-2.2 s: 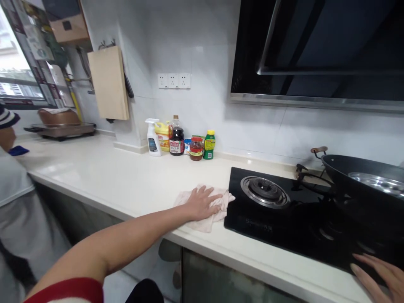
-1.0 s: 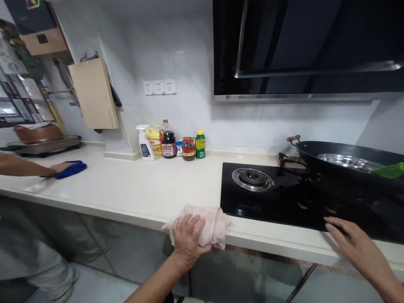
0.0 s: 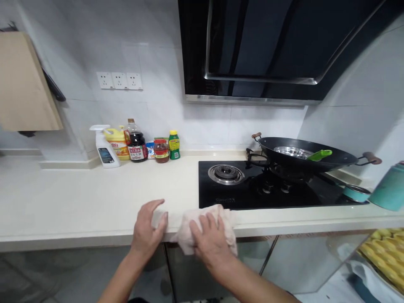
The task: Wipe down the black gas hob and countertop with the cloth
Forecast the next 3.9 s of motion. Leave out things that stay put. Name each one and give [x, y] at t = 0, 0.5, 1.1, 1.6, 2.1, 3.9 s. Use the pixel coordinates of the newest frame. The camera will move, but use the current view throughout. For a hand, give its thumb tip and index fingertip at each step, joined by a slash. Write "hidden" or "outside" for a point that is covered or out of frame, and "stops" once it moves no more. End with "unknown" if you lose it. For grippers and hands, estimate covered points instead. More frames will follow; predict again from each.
pale pink cloth: [207, 229] [172, 229] [273, 223] [314, 212] [307, 201] [214, 163]
left hand: [165, 215]/[166, 204] [159, 203]/[158, 201] [171, 208]/[168, 207] [170, 208]/[168, 207] [170, 208]/[167, 206] [210, 185]/[210, 177]
right hand: [192, 240]/[189, 223] [157, 240]/[147, 234] [275, 234]/[265, 221] [327, 213]/[313, 193] [296, 197]/[300, 194] [207, 164]/[209, 160]

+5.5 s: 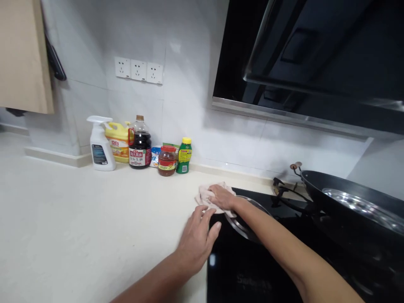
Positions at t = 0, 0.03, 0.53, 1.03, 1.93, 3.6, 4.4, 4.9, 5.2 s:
pale pink cloth: [213, 197] [214, 196] [251, 192] [282, 220] [246, 294] [315, 244] [277, 248] [235, 266] outside
left hand: [216, 223]/[217, 211] [217, 224]/[217, 212] [219, 228]/[217, 217] [218, 220]/[217, 216] [211, 217]/[212, 219] [223, 232]/[220, 234] [220, 225]/[217, 228] [214, 217]/[211, 217] [216, 219]/[212, 221]
right hand: [208, 199]/[207, 192] [209, 197]/[208, 189] [244, 194]/[246, 189] [271, 218]/[271, 217] outside/[242, 289] [306, 232]/[315, 229] [265, 242]/[267, 232] [214, 281]/[218, 252] outside

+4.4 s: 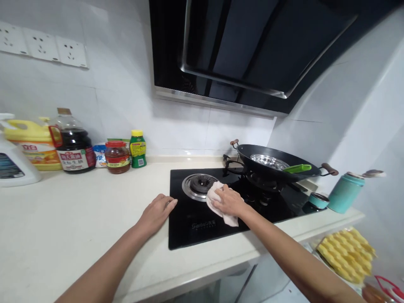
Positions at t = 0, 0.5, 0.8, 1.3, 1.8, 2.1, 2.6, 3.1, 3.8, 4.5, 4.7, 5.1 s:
pale pink cloth: [220, 203] [189, 223] [194, 244] [258, 236] [254, 200] [266, 217] [286, 207] [277, 203] [272, 215] [261, 233] [266, 235] [309, 218]
left hand: [175, 200]/[175, 204] [170, 195]/[170, 197] [171, 196]/[171, 201] [173, 198]/[173, 205] [174, 198]/[173, 206] [176, 200]/[174, 208] stops
right hand: [212, 202]/[215, 196] [172, 237]/[176, 220] [197, 265]/[197, 249] [269, 234]/[264, 225] [252, 188]/[251, 186] [265, 208]/[262, 207] [281, 194]/[279, 190] [269, 195]/[264, 189] [269, 218]/[259, 208] [256, 230]/[248, 221] [268, 231]/[258, 224] [309, 207]/[303, 196]

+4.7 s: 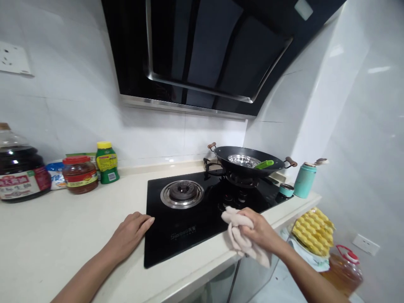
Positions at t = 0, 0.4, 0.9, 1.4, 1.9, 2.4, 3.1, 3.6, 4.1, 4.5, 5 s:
pale pink cloth: [243, 233] [281, 209] [262, 214] [209, 240] outside [184, 253] [222, 234] [164, 251] outside [203, 264] [266, 231]
left hand: [153, 220]/[153, 224] [153, 218]/[153, 224] [155, 219]/[156, 221] [147, 230]/[150, 232] [66, 283]/[82, 258] [173, 254]/[172, 225] [245, 235]/[232, 217] [182, 245]/[174, 227] [135, 299]/[138, 273] [218, 296]/[222, 254] [281, 254]/[274, 223]
right hand: [245, 229]/[236, 223] [279, 199]/[274, 190] [259, 215]/[252, 206] [198, 239]/[192, 226] outside/[84, 301] [193, 230]/[187, 225] [236, 218]/[231, 213] [233, 221]/[229, 217] [236, 216]/[231, 212] [264, 205]/[259, 204] [266, 202]/[257, 204]

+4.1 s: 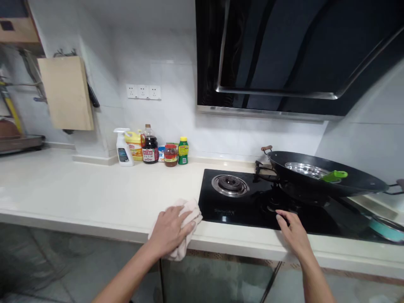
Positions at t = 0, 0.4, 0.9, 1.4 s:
pale pink cloth: [180, 226] [236, 234] [318, 250] [251, 241]
left hand: [191, 225]/[193, 215] [243, 263]/[253, 236] [336, 283]/[334, 246] [257, 268]/[260, 239]
right hand: [278, 217]/[275, 213] [321, 221]/[316, 219] [329, 220]/[316, 220] [318, 223]/[315, 224]

